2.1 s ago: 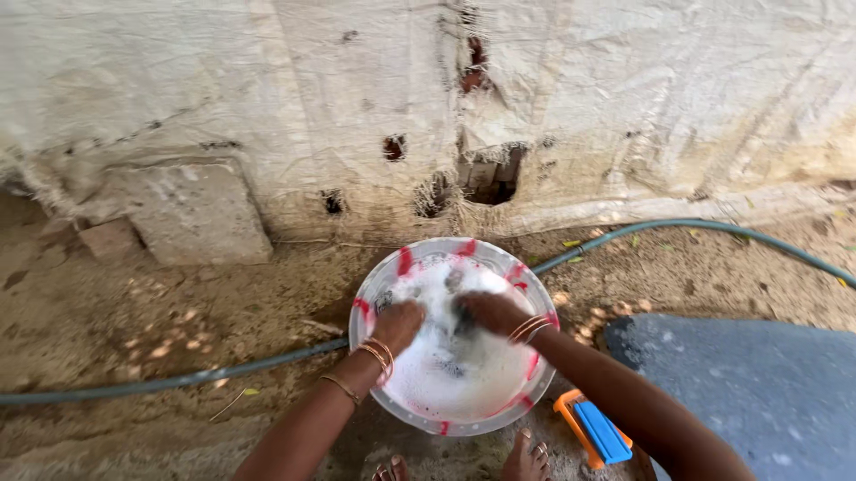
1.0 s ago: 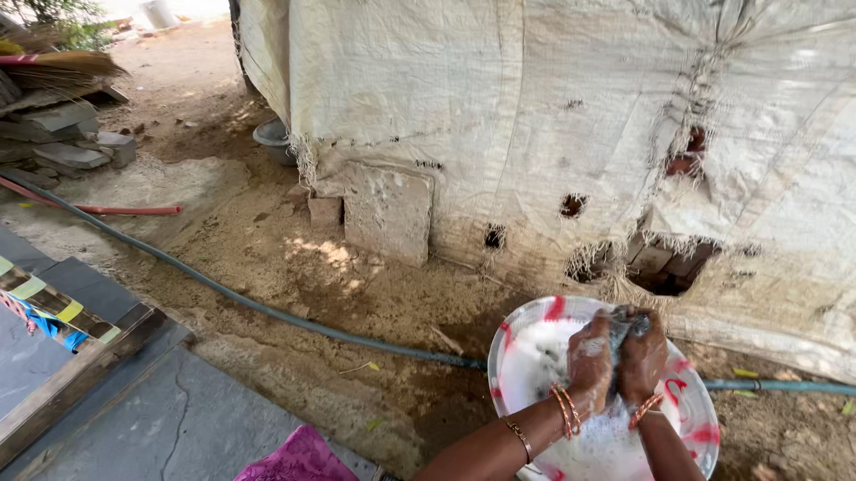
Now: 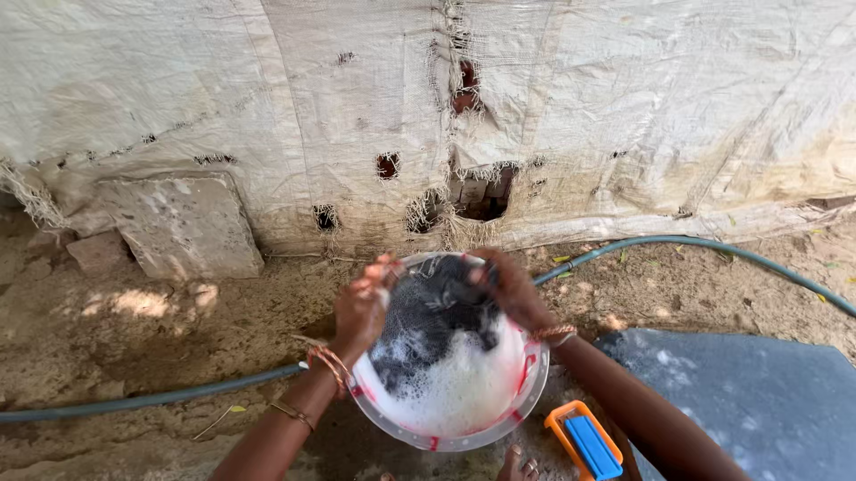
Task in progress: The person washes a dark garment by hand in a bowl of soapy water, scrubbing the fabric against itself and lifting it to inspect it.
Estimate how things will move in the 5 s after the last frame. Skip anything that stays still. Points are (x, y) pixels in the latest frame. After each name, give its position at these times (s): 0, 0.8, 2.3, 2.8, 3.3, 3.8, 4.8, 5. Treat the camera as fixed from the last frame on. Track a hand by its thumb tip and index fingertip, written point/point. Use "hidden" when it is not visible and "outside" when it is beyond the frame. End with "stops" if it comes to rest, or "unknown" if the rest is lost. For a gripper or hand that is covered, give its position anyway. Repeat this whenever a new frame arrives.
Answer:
dark grey patterned garment: (435, 307) (451, 309) (440, 322) (438, 317) (445, 317) (445, 296) (459, 339) (444, 317)
left hand: (419, 276)/(423, 279) (409, 301)/(410, 280) (406, 323)/(411, 306) (426, 293)/(407, 256) (421, 312)/(419, 302) (405, 270)/(403, 248) (423, 348)/(435, 327) (419, 302)/(419, 282)
right hand: (473, 280)/(470, 258) (455, 300)/(443, 274) (464, 334)/(455, 318) (474, 306)/(451, 269) (463, 318)/(459, 309) (498, 266)/(489, 237) (463, 328)/(451, 313) (490, 283)/(474, 270)

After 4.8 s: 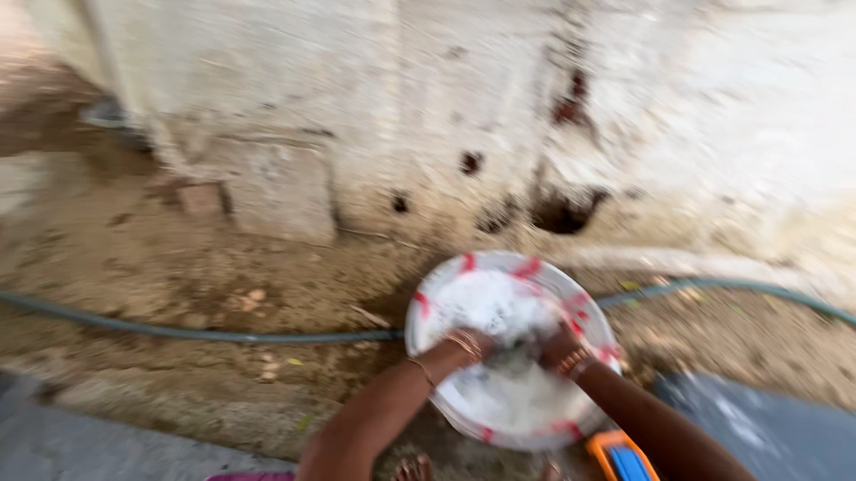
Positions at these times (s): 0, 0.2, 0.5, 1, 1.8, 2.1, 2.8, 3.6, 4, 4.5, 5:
dark grey patterned garment: (516, 350) (508, 324) (532, 264) (513, 320) (515, 287) (511, 296) (516, 317) (514, 339) (516, 297) (528, 270) (543, 236)
left hand: (479, 351)/(493, 333) (487, 305)/(490, 286) (472, 226)/(476, 223) (483, 318)/(491, 288) (442, 257)/(473, 249) (472, 272)/(496, 267) (466, 297)/(500, 290) (497, 350)/(509, 327) (511, 262)/(532, 238) (535, 237)/(488, 177) (496, 297)/(465, 247)
right hand: (523, 340)/(513, 323) (561, 301)/(546, 286) (617, 221)/(620, 195) (532, 317)/(516, 303) (572, 266)/(572, 256) (564, 281)/(569, 273) (548, 307)/(546, 294) (520, 338)/(519, 317) (525, 275)/(528, 222) (533, 213)/(535, 196) (595, 152)/(590, 141)

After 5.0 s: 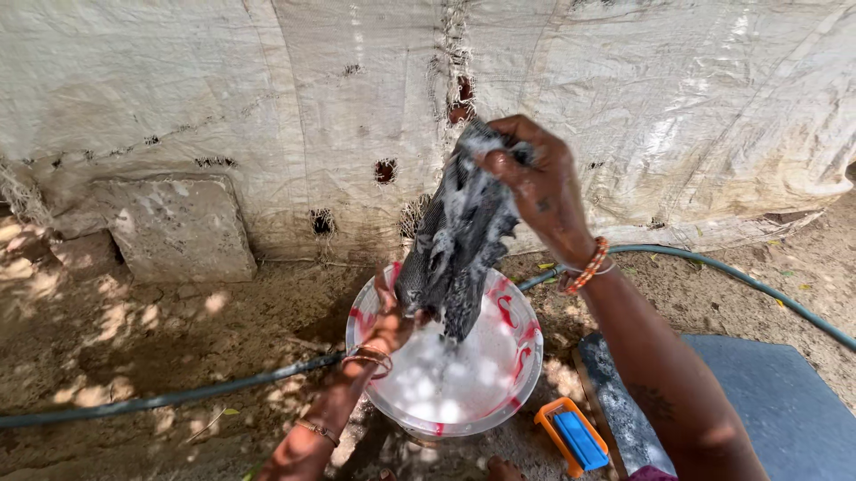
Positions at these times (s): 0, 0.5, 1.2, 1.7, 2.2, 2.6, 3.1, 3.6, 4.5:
dark grey patterned garment: (457, 234) (465, 286) (425, 311) (463, 312) (510, 291) (527, 289) (454, 291) (443, 317) (456, 314)
left hand: (425, 299)/(387, 255) (385, 289)/(398, 274) (419, 278)/(425, 272) (446, 322)/(430, 295) (411, 323)/(411, 307) (396, 296)/(415, 281) (336, 247)/(354, 243) (435, 339)/(428, 296) (423, 374)/(423, 353)
right hand: (485, 152)/(482, 140) (528, 233)/(510, 218) (432, 320)/(442, 262) (478, 278)/(467, 258) (591, 215)/(573, 211) (636, 198)/(627, 195) (560, 233)/(552, 216) (455, 331)/(449, 303) (446, 352)/(437, 342)

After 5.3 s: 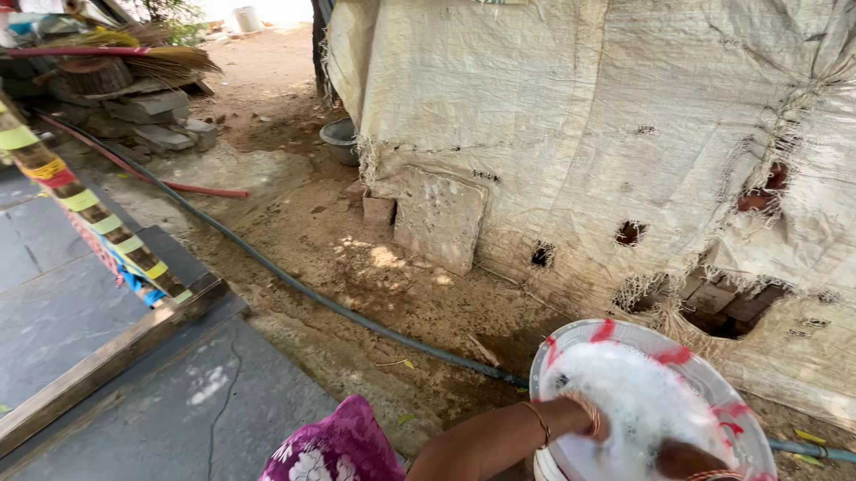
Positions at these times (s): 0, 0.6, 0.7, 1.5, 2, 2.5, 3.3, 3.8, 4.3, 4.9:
dark grey patterned garment: (641, 424) (626, 424) (626, 425) (625, 429) (641, 436) (655, 442) (692, 405) (689, 392) (639, 403) (645, 396)
left hand: (608, 444)/(596, 434) (608, 450)/(599, 440) (602, 438)/(594, 430) (607, 435)/(600, 430) (618, 388)/(632, 380) (612, 396)/(624, 391) (621, 355)/(606, 322) (609, 327)/(609, 306) (620, 352)/(620, 344) (632, 354)/(630, 347)
right hand: (660, 458)/(647, 425) (642, 450)/(632, 426) (646, 448)/(635, 425) (652, 442)/(641, 429) (681, 426)/(675, 416) (697, 428)/(692, 418) (798, 393)/(794, 384) (839, 404)/(820, 396) (695, 392)/(678, 360) (701, 386)/(698, 375)

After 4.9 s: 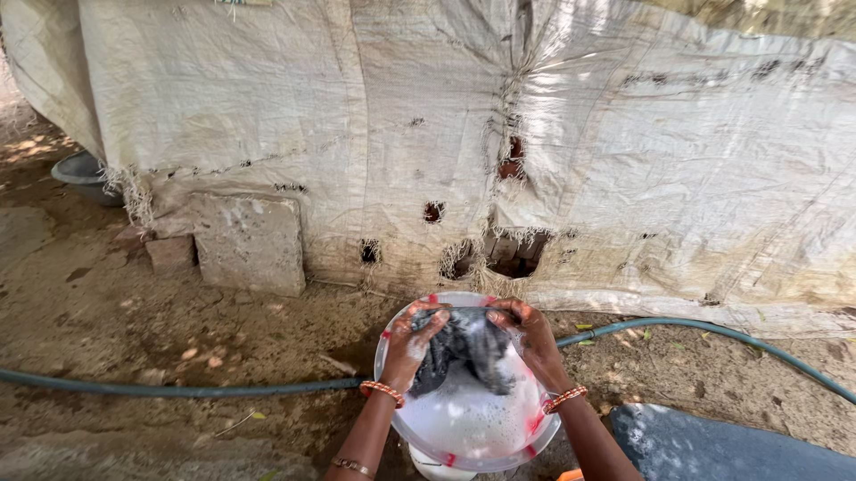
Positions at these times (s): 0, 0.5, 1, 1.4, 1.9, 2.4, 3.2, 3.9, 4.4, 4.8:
dark grey patterned garment: (461, 347) (449, 355) (448, 356) (451, 353) (439, 354) (471, 354) (451, 350) (495, 324) (465, 372) (486, 372)
left hand: (441, 318)/(439, 312) (443, 322)/(448, 314) (424, 304)/(453, 297) (433, 313)/(453, 297) (405, 300)/(428, 287) (458, 344)/(453, 302) (439, 388)/(440, 365) (410, 329)/(423, 306) (417, 320)/(405, 310) (412, 317)/(404, 309)
right hand: (496, 321)/(494, 312) (454, 337)/(451, 313) (450, 338)/(449, 317) (447, 336)/(450, 316) (434, 343)/(437, 316) (474, 289)/(490, 273) (446, 343)/(448, 328) (507, 250)/(495, 244) (458, 350)/(436, 338) (411, 385)/(405, 373)

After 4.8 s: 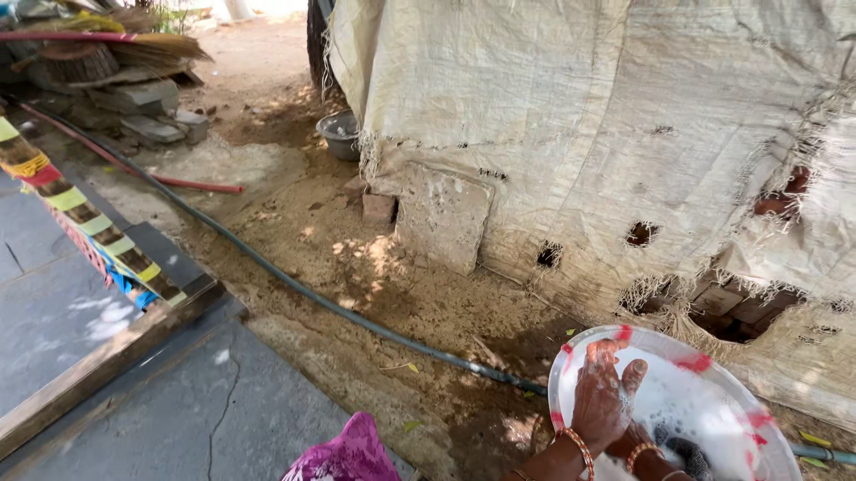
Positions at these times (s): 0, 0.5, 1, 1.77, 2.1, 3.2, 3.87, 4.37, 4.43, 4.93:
dark grey patterned garment: (685, 454) (721, 433) (700, 424) hidden hidden (681, 417) (659, 403) (621, 390) (632, 400) (633, 384)
left hand: (639, 359)/(620, 344) (690, 411)/(673, 369) (649, 388)/(633, 365) (606, 449)/(603, 410) (604, 449)/(602, 410) (641, 394)/(635, 342) (668, 379)/(652, 393) (635, 367)/(660, 389) (639, 374)/(657, 394) (614, 339)/(642, 360)
right hand: (580, 422)/(574, 405) (738, 364)/(740, 343) (767, 373)/(742, 347) (647, 404)/(653, 382) (648, 403)/(654, 381) (705, 397)/(677, 368) (697, 362)/(707, 348) (654, 383)/(650, 346) (679, 375)/(677, 342) (628, 390)/(677, 347)

